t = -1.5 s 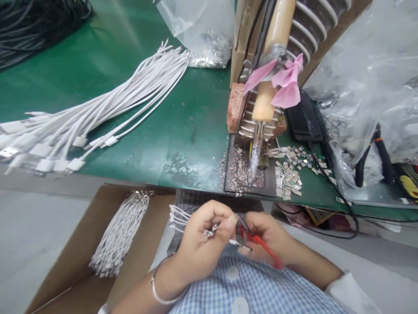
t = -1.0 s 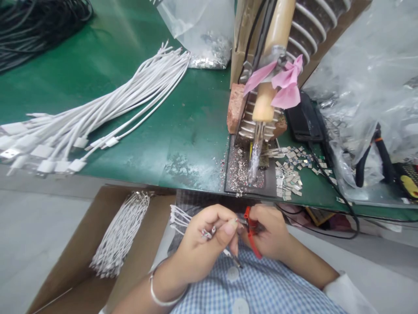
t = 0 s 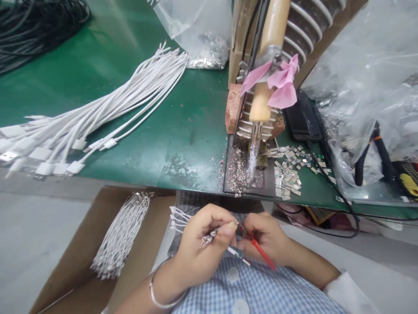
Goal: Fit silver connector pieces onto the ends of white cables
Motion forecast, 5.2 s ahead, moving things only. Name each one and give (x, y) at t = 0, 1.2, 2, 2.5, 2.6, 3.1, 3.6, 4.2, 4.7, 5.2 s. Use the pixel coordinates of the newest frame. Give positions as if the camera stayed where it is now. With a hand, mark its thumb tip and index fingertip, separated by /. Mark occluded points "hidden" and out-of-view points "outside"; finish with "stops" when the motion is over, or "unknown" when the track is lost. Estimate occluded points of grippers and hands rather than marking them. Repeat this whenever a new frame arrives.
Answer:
bunch of white cables: (210, 238) (207, 238) (210, 229) (208, 228) (209, 224) (213, 223) (213, 225) (210, 200) (211, 193) (211, 190)
red-handled scissors: (253, 242) (293, 230) (383, 165) stops
small silver connector piece: hidden hidden hidden (312, 165) (313, 165) (266, 218) (251, 214) (250, 199) (248, 193) (249, 190)
thin solder wire: hidden hidden hidden hidden hidden hidden hidden (254, 207) (253, 198) (253, 194)
left hand: (233, 226)/(235, 231) (233, 222)/(240, 230) (238, 215)/(235, 226) (234, 211)/(233, 224) (237, 209)/(236, 223) (241, 216)/(244, 224) (241, 221)/(241, 231) (243, 200)/(238, 206) (245, 194)/(238, 200) (244, 189)/(239, 195)
right hand: (233, 245)/(255, 243) (274, 235)/(276, 230) (345, 181)/(339, 176) (317, 165)/(313, 168) (317, 165)/(315, 169) (273, 219)/(269, 224) (251, 217)/(252, 218) (262, 215)/(262, 219) (261, 205)/(260, 213) (259, 202)/(260, 208)

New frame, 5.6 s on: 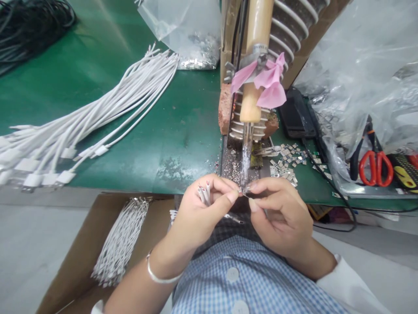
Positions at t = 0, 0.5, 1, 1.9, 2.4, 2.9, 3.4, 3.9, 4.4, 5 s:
bunch of white cables: (206, 194) (206, 197) (205, 200) (206, 196) (206, 198) (207, 196) (209, 203) (212, 221) (211, 219) (204, 211)
small silver connector piece: (244, 192) (243, 193) (243, 195) (244, 192) (243, 194) (244, 193) (246, 199) (247, 217) (245, 217) (245, 201)
left hand: (238, 193)/(234, 200) (238, 195)/(235, 204) (237, 194)/(233, 203) (239, 194)/(237, 202) (239, 196)/(234, 205) (241, 196)/(236, 203) (242, 201)/(236, 211) (241, 219)/(239, 230) (239, 217)/(237, 229) (235, 205)/(236, 212)
right hand: (254, 205)/(254, 211) (252, 203)/(253, 209) (252, 206)/(252, 211) (251, 199)/(251, 205) (250, 202)/(249, 209) (250, 200)/(249, 205) (253, 208)/(252, 214) (258, 216)/(255, 223) (253, 219)/(246, 224) (252, 209)/(256, 214)

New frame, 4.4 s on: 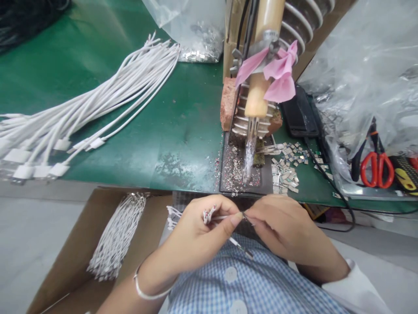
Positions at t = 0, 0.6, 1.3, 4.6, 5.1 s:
bunch of white cables: (210, 216) (204, 208) (205, 203) hidden hidden
small silver connector piece: (246, 215) (246, 200) (248, 193) hidden hidden
left hand: (239, 215)/(237, 227) (236, 203)/(236, 210) (236, 198)/(237, 204) unknown
right hand: (254, 217)/(246, 223) (253, 208)/(257, 212) (253, 203)/(255, 211) unknown

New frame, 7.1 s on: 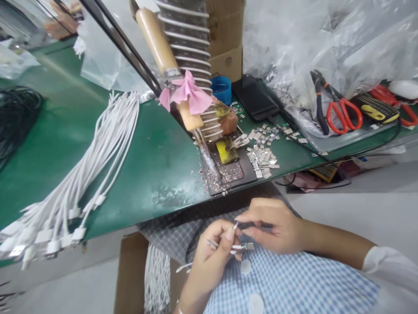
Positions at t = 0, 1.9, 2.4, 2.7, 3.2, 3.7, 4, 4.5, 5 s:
bunch of white cables: (221, 246) hidden (214, 243) (207, 251) (207, 248) (208, 245) (206, 241) (204, 246) (206, 244)
red-handled scissors: (341, 111) (340, 108) (294, 216) (254, 230) (252, 229) (250, 228) (247, 234) (246, 228) (249, 228)
right hand: (247, 230)/(235, 225) (343, 107)/(349, 103) (289, 216)/(287, 209) (250, 237)/(257, 229) (246, 233)/(254, 230) (244, 232)/(257, 230) (232, 247)/(248, 236) (240, 235)/(251, 231) (244, 231)/(255, 230)

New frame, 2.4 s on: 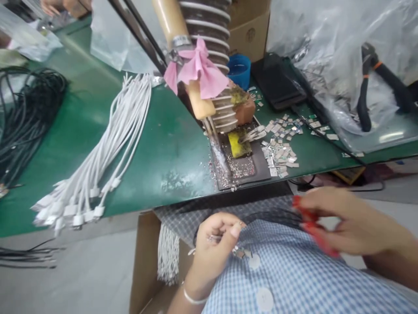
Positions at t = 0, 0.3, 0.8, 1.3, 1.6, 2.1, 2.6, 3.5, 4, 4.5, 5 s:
bunch of white cables: (219, 240) (212, 248) (211, 243) (213, 242) (211, 238) (208, 243) (211, 241) (212, 241) (214, 242) (211, 242) (207, 241)
red-handled scissors: (309, 222) (261, 229) (258, 227) (256, 226) (254, 233) (253, 226) (255, 227) (257, 226) (258, 227) (254, 235) (254, 227)
left hand: (238, 225)/(241, 229) (234, 232)/(236, 236) (235, 231)/(237, 236) (235, 228)/(236, 231) (230, 226)/(230, 223) (228, 227)/(230, 229) (230, 233)/(234, 235) (231, 236)/(237, 239) (236, 236)/(240, 241) (233, 233)/(235, 230) (229, 226)/(232, 232)
right hand: (303, 222)/(301, 213) (257, 235)/(264, 229) (252, 231)/(261, 229) (250, 230)/(264, 230) (238, 246)/(254, 235) (246, 233)/(258, 230) (250, 230)/(262, 230) (255, 225)/(264, 229) (253, 226)/(265, 230) (240, 239)/(256, 240) (246, 234)/(261, 231)

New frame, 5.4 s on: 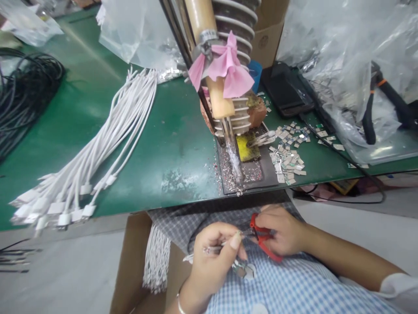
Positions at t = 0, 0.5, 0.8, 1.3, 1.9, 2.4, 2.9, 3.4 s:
bunch of white cables: (213, 249) (214, 254) (215, 256) (211, 249) (213, 258) (212, 263) stops
red-handled scissors: (259, 234) (259, 235) (267, 250) (254, 244) (256, 245) (257, 243) stops
left hand: (240, 234)/(239, 240) (238, 236)/(238, 240) (238, 239)/(237, 246) (230, 232)/(236, 234) (229, 234)/(237, 235) (236, 244)/(241, 245) stops
right hand: (252, 237)/(266, 240) (251, 237)/(263, 244) (253, 265)/(268, 256) (235, 258)/(250, 247) (239, 264)/(249, 255) (254, 250)/(268, 247) (251, 256)/(263, 246) (250, 245)/(263, 247)

